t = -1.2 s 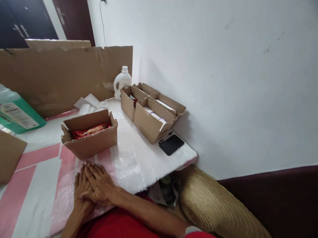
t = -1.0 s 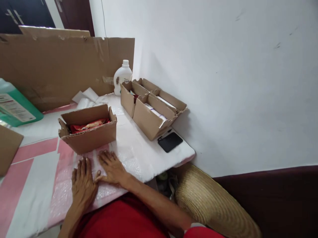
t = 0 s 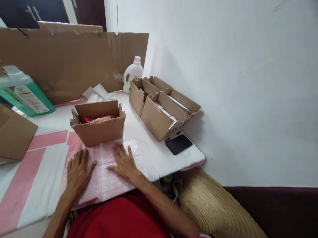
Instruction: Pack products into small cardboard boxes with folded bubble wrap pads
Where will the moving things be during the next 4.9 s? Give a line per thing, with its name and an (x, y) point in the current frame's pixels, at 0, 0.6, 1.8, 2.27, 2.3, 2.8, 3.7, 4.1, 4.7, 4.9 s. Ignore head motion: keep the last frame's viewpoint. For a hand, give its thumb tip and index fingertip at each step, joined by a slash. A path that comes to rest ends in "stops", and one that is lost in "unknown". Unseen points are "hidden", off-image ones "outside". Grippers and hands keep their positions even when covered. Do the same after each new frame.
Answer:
bubble wrap sheet: (103, 171) (103, 171) (101, 168) (100, 166) (100, 166) (102, 165) (108, 168) (111, 169) (120, 163) (123, 159)
left hand: (93, 161)/(85, 151) (84, 207)/(79, 181) (65, 183)/(63, 182) (72, 180)/(60, 171) (78, 181)/(67, 169) (101, 179)/(92, 162) (91, 204)/(83, 182) (78, 201)/(85, 193) (100, 179)/(94, 159) (111, 170)/(109, 160)
right hand: (107, 167)/(113, 147) (140, 186)/(133, 164) (139, 159)/(139, 162) (131, 163)/(135, 153) (123, 168)/(128, 155) (107, 175)/(115, 153) (133, 151)/(135, 136) (100, 207)/(101, 189) (122, 177)/(119, 183) (128, 169)/(127, 174)

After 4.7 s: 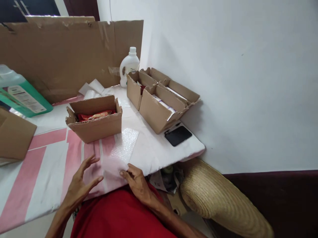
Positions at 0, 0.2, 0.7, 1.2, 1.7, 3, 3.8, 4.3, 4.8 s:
bubble wrap sheet: (119, 157) (122, 154) (124, 152) (125, 151) (127, 157) (127, 150) (122, 156) (140, 101) (99, 117)
left hand: (100, 174)/(94, 156) (111, 165)/(109, 156) (114, 161)/(112, 157) (115, 171)/(123, 166) (121, 158)/(124, 154) (129, 155)/(124, 142) (118, 151)/(116, 145) (87, 131)/(80, 118) (87, 138)/(86, 130)
right hand: (121, 171)/(120, 177) (127, 163)/(127, 168) (130, 159)/(133, 150) (138, 165)/(128, 157) (136, 164)/(132, 163) (124, 160)/(130, 141) (126, 162)/(124, 158) (145, 100)/(144, 103) (87, 123)/(92, 122)

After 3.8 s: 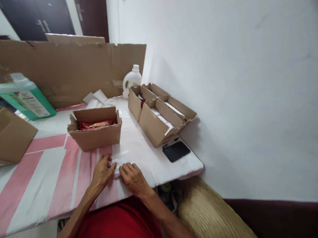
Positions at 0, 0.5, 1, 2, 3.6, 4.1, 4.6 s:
cardboard box of red snack packets: (95, 130) (95, 130) (92, 124) (100, 128) outside outside hidden
bubble wrap sheet: (118, 167) (140, 114) (100, 125) (103, 125) (103, 125) hidden hidden
left hand: (114, 161)/(112, 155) (86, 138)/(81, 126) (84, 145)/(85, 138) (90, 140)/(88, 138) unknown
right hand: (121, 173)/(119, 169) (143, 115)/(142, 117) (87, 130)/(92, 129) (114, 138)/(118, 131) outside (73, 149)/(68, 145) (142, 141)/(138, 143)

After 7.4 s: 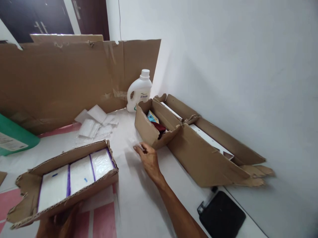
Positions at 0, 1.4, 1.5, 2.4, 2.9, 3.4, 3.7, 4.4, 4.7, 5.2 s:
bubble wrap sheet: (135, 144) outside outside outside outside outside outside outside outside outside
right hand: (134, 146)/(134, 150) outside outside outside outside outside/(99, 234) outside/(117, 221) outside outside outside

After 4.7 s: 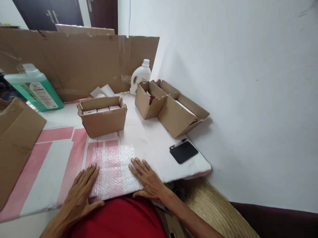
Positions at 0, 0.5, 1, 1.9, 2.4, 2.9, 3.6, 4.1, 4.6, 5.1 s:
bubble wrap sheet: (113, 171) (112, 181) (112, 164) (114, 163) (112, 157) (116, 154) (116, 159) (112, 158) (113, 156) (111, 155)
left hand: (102, 198)/(99, 170) (85, 196)/(92, 184) (91, 178)/(90, 178) (110, 178)/(107, 161) (108, 177)/(107, 166) (104, 178)/(107, 167) (112, 166)/(109, 171) (106, 159)/(105, 164) (118, 173)/(117, 158) (120, 173)/(116, 157)
right hand: (133, 194)/(129, 167) (140, 180)/(131, 174) (135, 166)/(135, 168) (118, 173)/(125, 154) (120, 156)/(121, 138) (107, 174)/(107, 172) (125, 157)/(124, 158) (123, 156)/(123, 151) (117, 159)/(116, 150) (111, 161)/(114, 145)

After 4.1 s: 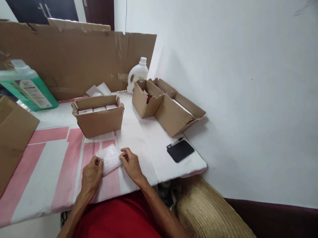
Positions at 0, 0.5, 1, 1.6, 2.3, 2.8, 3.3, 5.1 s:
cardboard box of white and purple packs: (99, 116) (99, 116) (99, 116) (99, 116) (97, 113) (97, 113) (119, 119) (40, 129)
bubble wrap sheet: (109, 159) (109, 157) (108, 156) (111, 154) (95, 113) (97, 105) stops
left hand: (103, 160)/(101, 165) (115, 174)/(114, 159) (117, 174)/(112, 158) (101, 155)/(104, 145) (89, 128)/(89, 119) (87, 125)/(66, 117) (105, 128)/(95, 120) (61, 142)/(32, 148)
right hand: (120, 156)/(119, 152) (114, 160)/(113, 150) (107, 162)/(111, 145) (117, 153)/(116, 155) (94, 119)/(96, 115) (105, 94)/(104, 97) (147, 116)/(136, 115) (49, 98)/(42, 103)

